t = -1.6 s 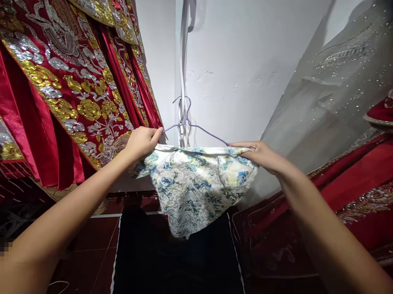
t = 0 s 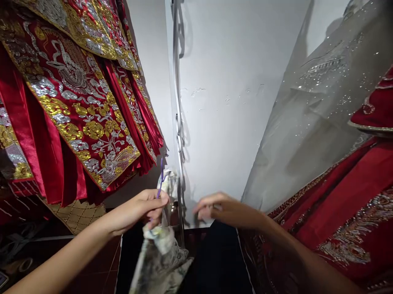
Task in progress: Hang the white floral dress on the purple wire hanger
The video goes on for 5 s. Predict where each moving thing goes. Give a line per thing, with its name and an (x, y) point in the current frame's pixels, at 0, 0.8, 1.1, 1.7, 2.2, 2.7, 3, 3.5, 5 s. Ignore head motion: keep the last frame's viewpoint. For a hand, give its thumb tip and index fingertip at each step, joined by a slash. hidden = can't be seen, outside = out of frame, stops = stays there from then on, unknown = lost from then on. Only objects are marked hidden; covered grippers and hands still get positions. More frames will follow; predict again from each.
white floral dress: (161, 249) (180, 188) (184, 191) (183, 188) (183, 187) (185, 187) (186, 182) (192, 188) (188, 213)
purple wire hanger: (160, 194) (177, 138) (176, 138) (176, 138) (176, 138) (176, 138) (176, 138) (184, 146) (182, 144)
left hand: (171, 197)/(170, 205) (174, 189)/(178, 179) (184, 204)/(184, 211) (187, 181)/(173, 179) (179, 153)/(167, 149) (184, 160)/(182, 148) (189, 177)/(188, 157) (165, 156)/(168, 149) (172, 227)/(170, 229)
right hand: (202, 199)/(196, 196) (224, 141)/(220, 147) (230, 154)/(230, 152) (188, 208)/(190, 214) (192, 204)/(191, 196) (187, 151)/(188, 156) (208, 133)/(207, 138) (243, 169)/(244, 173) (209, 183)/(206, 173)

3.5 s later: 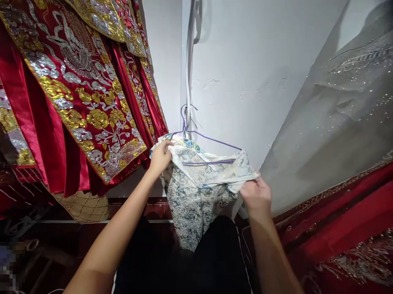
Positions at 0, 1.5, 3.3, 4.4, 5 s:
white floral dress: (198, 188) (193, 215) (184, 192) (190, 186) (195, 180)
purple wire hanger: (192, 143) (191, 141) (191, 139) (185, 136) (168, 133)
left hand: (171, 152)/(174, 145) (175, 227)/(172, 228) (159, 146)/(164, 145) (156, 143)/(152, 142) (169, 133)/(168, 138)
right hand: (254, 172)/(255, 176) (218, 184)/(215, 174) (223, 163)/(228, 142) unknown

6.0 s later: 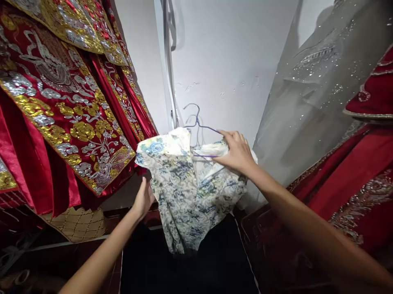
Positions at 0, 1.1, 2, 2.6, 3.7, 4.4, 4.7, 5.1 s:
white floral dress: (190, 188) (180, 189) (185, 185) (186, 187) (180, 182) (191, 224) (189, 228) (181, 210)
purple wire hanger: (200, 137) (183, 147) stops
left hand: (148, 175)/(158, 174) (162, 210)/(166, 203) (189, 211)/(191, 212) (194, 202)/(198, 200) (129, 174)/(132, 172) (193, 196)/(197, 196) (184, 201)/(191, 194) (159, 216)/(151, 223)
right hand: (212, 156)/(216, 131) (202, 197)/(197, 197) (189, 208)/(190, 216) (193, 143)/(188, 149) (178, 195)/(177, 203) (200, 183)/(182, 187) (182, 196)/(181, 200) (190, 164)/(186, 156)

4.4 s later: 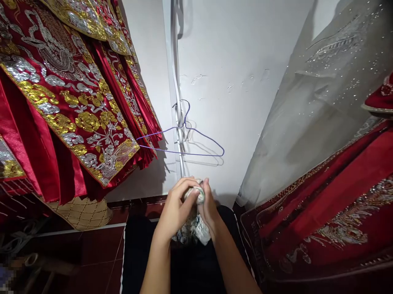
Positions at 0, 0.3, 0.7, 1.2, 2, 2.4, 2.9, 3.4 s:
white floral dress: (195, 216) (193, 220) (184, 203) (184, 196) (182, 195) (187, 197) (195, 181) (196, 183)
purple wire hanger: (183, 139) (183, 139) (183, 139) (183, 139) (183, 139) (200, 140) (188, 132) (183, 136)
left hand: (197, 189)/(202, 189) (189, 193)/(195, 188) (162, 207)/(154, 214) (149, 177)/(152, 174) (143, 174)/(144, 171) (166, 139)/(166, 140) (152, 136)/(148, 143) (155, 145)/(154, 148)
right hand: (205, 177)/(185, 180) (187, 189)/(185, 193) (194, 158)/(190, 150) (207, 164)/(212, 169) (211, 162)/(218, 169) (223, 179)/(211, 160) (236, 137)/(229, 148) (238, 144)/(226, 146)

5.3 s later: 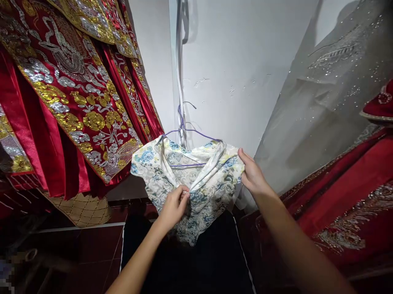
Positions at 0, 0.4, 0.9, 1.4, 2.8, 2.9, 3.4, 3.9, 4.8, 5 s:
white floral dress: (189, 188) (186, 182) (192, 186) (186, 180) (192, 196) (189, 197) (186, 216) (214, 219) (173, 189) (188, 186)
purple wire hanger: (184, 145) (184, 145) (184, 145) (184, 145) (202, 141) (198, 140) (175, 137) stops
left hand: (191, 194)/(192, 196) (197, 196)/(186, 187) (184, 143)/(171, 139) (190, 156)/(180, 150) (174, 152)/(167, 142) (170, 170)/(166, 157) (165, 200)/(163, 194) (221, 210)/(223, 194) (148, 183)/(143, 190) (153, 192)/(146, 200)
right hand: (238, 149)/(232, 149) (190, 206)/(189, 201) (193, 208)/(195, 211) (191, 153)/(188, 155) (220, 174)/(223, 176) (213, 176)/(216, 181) (206, 182)/(212, 185) unknown

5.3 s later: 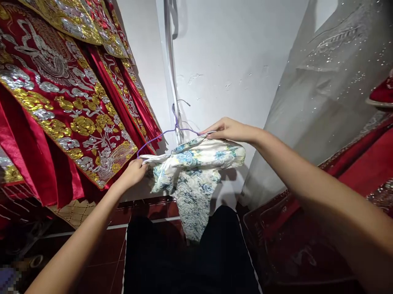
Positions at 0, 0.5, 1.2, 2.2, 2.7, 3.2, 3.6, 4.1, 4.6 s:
white floral dress: (195, 176) (183, 182) (197, 170) (180, 174) (167, 231) (190, 192) (183, 187) (171, 187) (176, 186)
purple wire hanger: (175, 137) (176, 140) (178, 129) (157, 123) (159, 170) (190, 150) (176, 145) stops
left hand: (148, 166)/(147, 171) (144, 153)/(146, 146) (159, 141)/(159, 144) (143, 125)/(143, 125) (171, 149)/(181, 149) unknown
right hand: (209, 141)/(202, 135) (211, 143)/(208, 136) (244, 107)/(240, 105) (223, 125)/(224, 120) (192, 172)/(189, 153) (239, 152)/(235, 156) (227, 147)/(222, 153) (213, 186)/(209, 190) (183, 194)/(183, 203)

